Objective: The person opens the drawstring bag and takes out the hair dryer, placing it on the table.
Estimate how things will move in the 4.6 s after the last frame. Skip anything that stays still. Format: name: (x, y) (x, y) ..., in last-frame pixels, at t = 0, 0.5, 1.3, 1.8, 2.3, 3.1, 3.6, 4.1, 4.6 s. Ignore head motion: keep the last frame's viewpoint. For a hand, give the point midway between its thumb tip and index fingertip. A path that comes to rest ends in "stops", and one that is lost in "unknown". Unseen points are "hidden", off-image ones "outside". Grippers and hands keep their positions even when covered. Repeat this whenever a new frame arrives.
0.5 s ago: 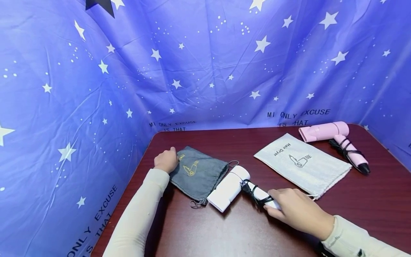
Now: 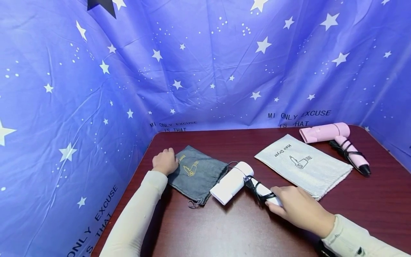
white hair dryer: (247, 179) (250, 175) (250, 167) (251, 158) (250, 155) (250, 149) (251, 145) (251, 141) (251, 140)
left hand: (179, 157) (190, 170) (194, 168) (195, 169) (194, 171) stops
right hand: (278, 204) (279, 200) (277, 191) (273, 180) (271, 176) (268, 168) (265, 164) (263, 160) (261, 158)

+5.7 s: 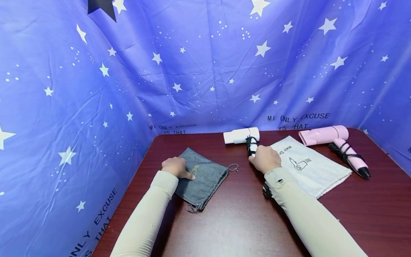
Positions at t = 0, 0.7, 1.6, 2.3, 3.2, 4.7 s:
left hand: (194, 175) (192, 173) (188, 180) (188, 181) (188, 179) (193, 178)
right hand: (261, 158) (248, 152) (214, 175) (208, 186) (209, 189) (213, 189)

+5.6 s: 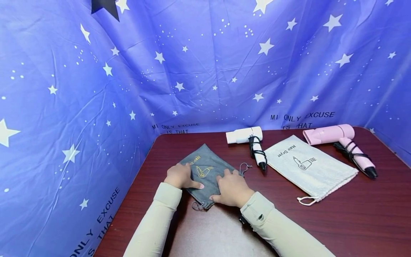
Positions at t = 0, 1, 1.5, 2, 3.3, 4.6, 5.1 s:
gray drawstring bag: (209, 175) (213, 174) (215, 173) (217, 174) (224, 172) (230, 172) (232, 171)
left hand: (200, 176) (205, 175) (207, 174) (209, 174) (216, 172) (221, 172) (224, 171)
right hand: (219, 189) (224, 189) (225, 188) (228, 189) (235, 189) (239, 188) (241, 188)

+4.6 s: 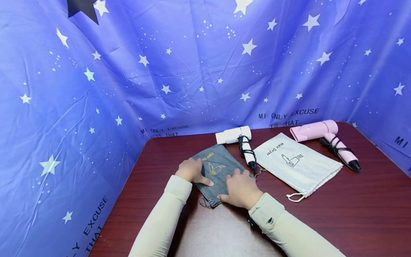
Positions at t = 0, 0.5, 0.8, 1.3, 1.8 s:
left hand: (211, 173) (214, 172) (215, 171) (218, 169) (218, 168)

